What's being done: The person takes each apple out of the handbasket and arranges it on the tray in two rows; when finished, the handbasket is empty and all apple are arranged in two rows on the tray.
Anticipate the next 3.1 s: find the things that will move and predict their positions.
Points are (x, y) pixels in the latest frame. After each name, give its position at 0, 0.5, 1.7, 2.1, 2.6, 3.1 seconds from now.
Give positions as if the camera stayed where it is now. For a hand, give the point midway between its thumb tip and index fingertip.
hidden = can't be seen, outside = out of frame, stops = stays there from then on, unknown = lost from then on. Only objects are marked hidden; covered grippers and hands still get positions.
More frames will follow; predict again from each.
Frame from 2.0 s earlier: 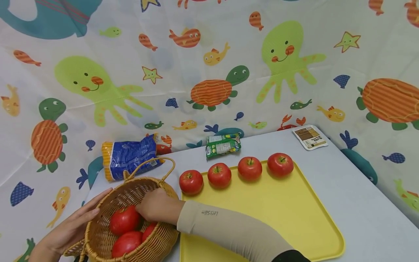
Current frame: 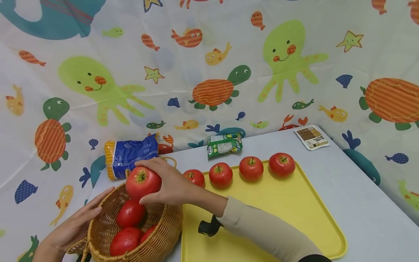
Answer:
red apple: (143, 183) (186, 175) (196, 211) stops
right hand: (132, 183) (174, 173) (187, 213) stops

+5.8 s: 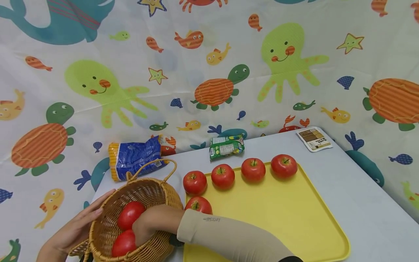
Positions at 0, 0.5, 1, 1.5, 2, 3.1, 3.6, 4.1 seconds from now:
red apple: hidden hidden hidden (128, 213) (168, 188) (223, 186) (225, 198) (226, 204)

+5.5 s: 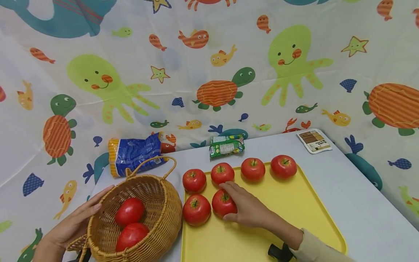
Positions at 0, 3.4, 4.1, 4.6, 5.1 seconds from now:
red apple: (132, 237) (130, 236) (119, 214) (162, 189) (230, 182)
right hand: (217, 202) (120, 240) (110, 216) (152, 190) (223, 182)

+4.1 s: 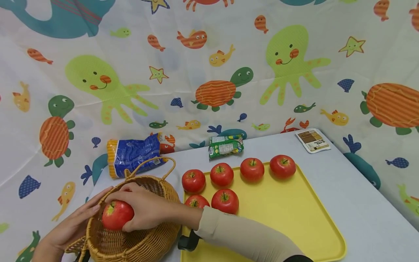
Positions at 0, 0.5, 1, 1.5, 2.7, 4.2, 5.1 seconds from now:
red apple: (118, 215) (161, 190) (230, 182) (256, 190) (260, 197) hidden (260, 199)
right hand: (109, 217) (152, 191) (222, 182) (249, 190) (254, 197) (213, 179) (115, 228)

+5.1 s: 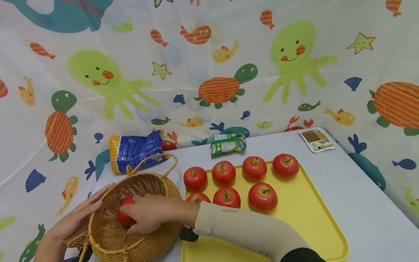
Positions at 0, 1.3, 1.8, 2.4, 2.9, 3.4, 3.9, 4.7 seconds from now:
red apple: (130, 210) (133, 222) (136, 228) (131, 222) (130, 192) (206, 162) (269, 168) hidden
right hand: (117, 224) (121, 222) (125, 230) (119, 228) (118, 194) (196, 160) (261, 166) unknown

